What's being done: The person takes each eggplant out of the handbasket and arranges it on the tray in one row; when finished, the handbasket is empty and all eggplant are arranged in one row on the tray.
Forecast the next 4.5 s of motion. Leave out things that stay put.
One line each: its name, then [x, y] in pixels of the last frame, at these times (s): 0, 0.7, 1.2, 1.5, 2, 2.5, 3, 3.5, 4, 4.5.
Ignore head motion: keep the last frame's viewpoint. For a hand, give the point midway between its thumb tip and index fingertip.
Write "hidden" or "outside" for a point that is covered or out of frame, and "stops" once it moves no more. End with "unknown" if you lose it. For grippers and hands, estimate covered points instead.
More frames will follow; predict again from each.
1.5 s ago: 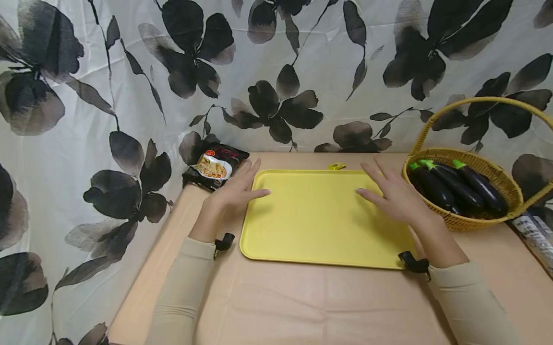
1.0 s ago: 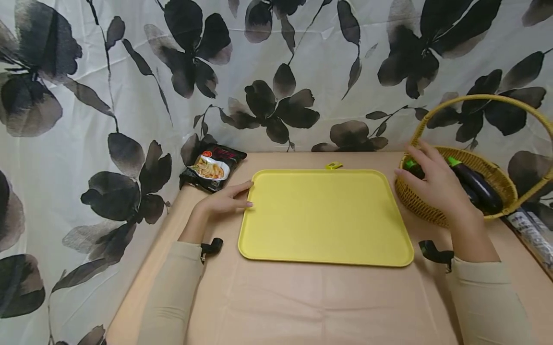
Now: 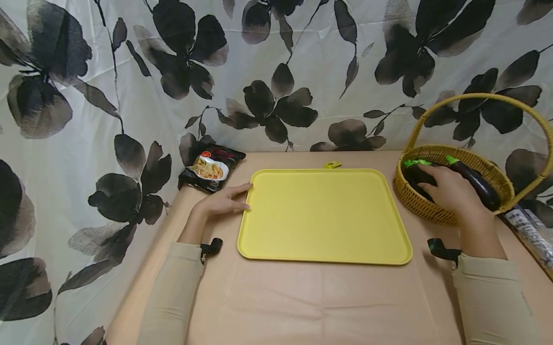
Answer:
small dark purple eggplant: [425, 179] [432, 164] [404, 158] [367, 165] [324, 184] [301, 195] [284, 200] [276, 202] [273, 202] [268, 204]
right hand: [420, 174] [427, 167] [397, 155] [360, 163] [317, 181] [293, 192] [275, 197] [267, 198] [263, 198] [263, 196]

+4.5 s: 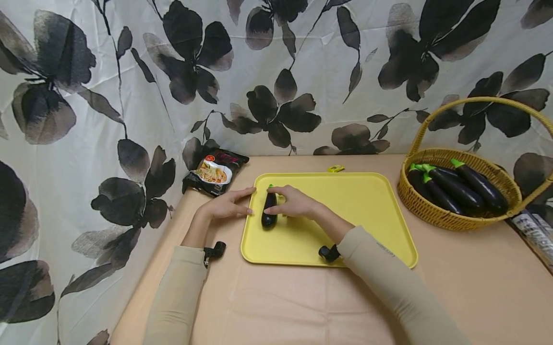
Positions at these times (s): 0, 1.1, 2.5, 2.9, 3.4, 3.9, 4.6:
dark purple eggplant: [457, 189] [457, 189] [457, 189] [457, 189] [454, 171] [453, 172] [452, 176]
right hand: [264, 200] [333, 180] [417, 156] [433, 156] [439, 165] [442, 170] [442, 179]

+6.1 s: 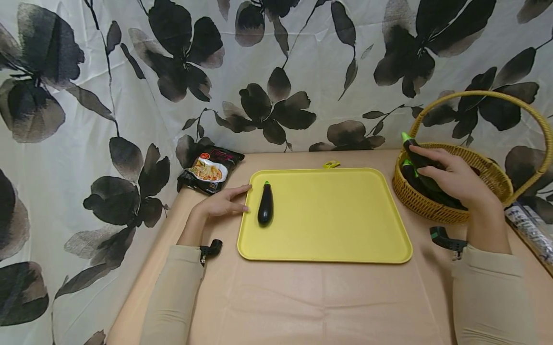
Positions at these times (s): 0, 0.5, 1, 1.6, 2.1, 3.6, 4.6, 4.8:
dark purple eggplant: [421, 160] [382, 168] [361, 175] [333, 185] [317, 191] [289, 203] [279, 205] [280, 206]
right hand: [414, 156] [374, 164] [355, 171] [327, 187] [309, 195] [280, 207] [271, 205] [274, 203]

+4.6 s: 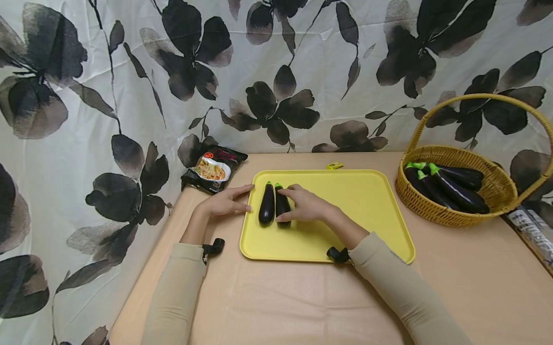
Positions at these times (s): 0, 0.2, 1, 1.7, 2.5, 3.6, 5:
right hand: [275, 205] [277, 202] [318, 184] [357, 163] [399, 159] [445, 181] [447, 186]

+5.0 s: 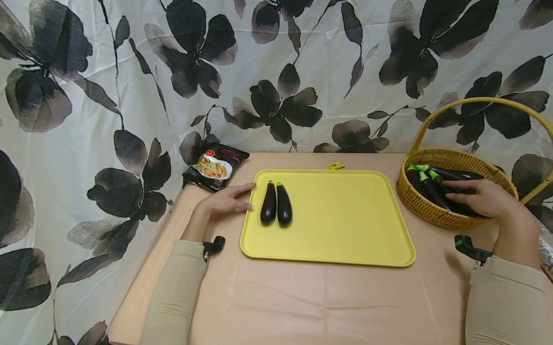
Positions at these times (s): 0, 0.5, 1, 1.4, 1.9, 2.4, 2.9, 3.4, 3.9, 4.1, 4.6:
long dark purple eggplant: [461, 194] [457, 188] [441, 168] [415, 168] [391, 172] [368, 176] [354, 176] [341, 183] [329, 188] [324, 193] [312, 195]
right hand: [449, 187] [444, 180] [430, 165] [411, 166] [385, 168] [363, 174] [350, 177] [337, 184] [324, 189] [317, 194] [303, 197]

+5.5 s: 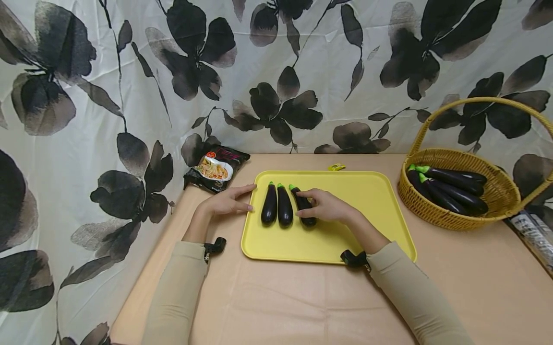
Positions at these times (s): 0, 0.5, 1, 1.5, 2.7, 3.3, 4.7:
right hand: [295, 204] [294, 204] [293, 205] [300, 190] [379, 161] [423, 162] [442, 188]

